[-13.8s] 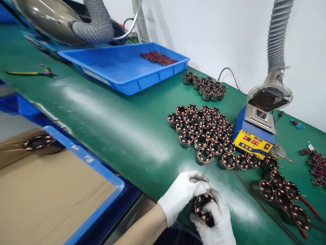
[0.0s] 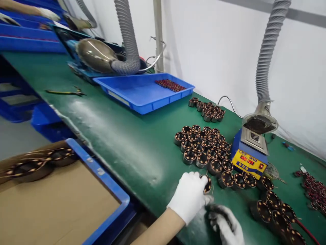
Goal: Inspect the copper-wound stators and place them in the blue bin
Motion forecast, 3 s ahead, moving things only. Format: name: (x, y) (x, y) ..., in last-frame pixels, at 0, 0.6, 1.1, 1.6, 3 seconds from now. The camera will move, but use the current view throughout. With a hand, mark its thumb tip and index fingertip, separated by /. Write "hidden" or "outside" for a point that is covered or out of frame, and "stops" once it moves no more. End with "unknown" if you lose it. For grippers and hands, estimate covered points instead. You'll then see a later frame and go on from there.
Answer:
copper-wound stator: (205, 184) (210, 217) (214, 232) (214, 222) (218, 213)
left hand: (210, 199)/(203, 190) (210, 227)/(214, 211) (221, 233)/(224, 229) (214, 209)/(222, 211) (216, 236)/(220, 198)
right hand: (217, 214)/(212, 208) (217, 212)/(218, 215) (241, 212)/(235, 205) (222, 218)/(209, 208) (227, 202)/(208, 199)

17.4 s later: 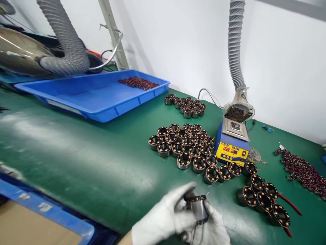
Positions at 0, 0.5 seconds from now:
left hand: (190, 209)/(193, 187) (189, 181)/(192, 184)

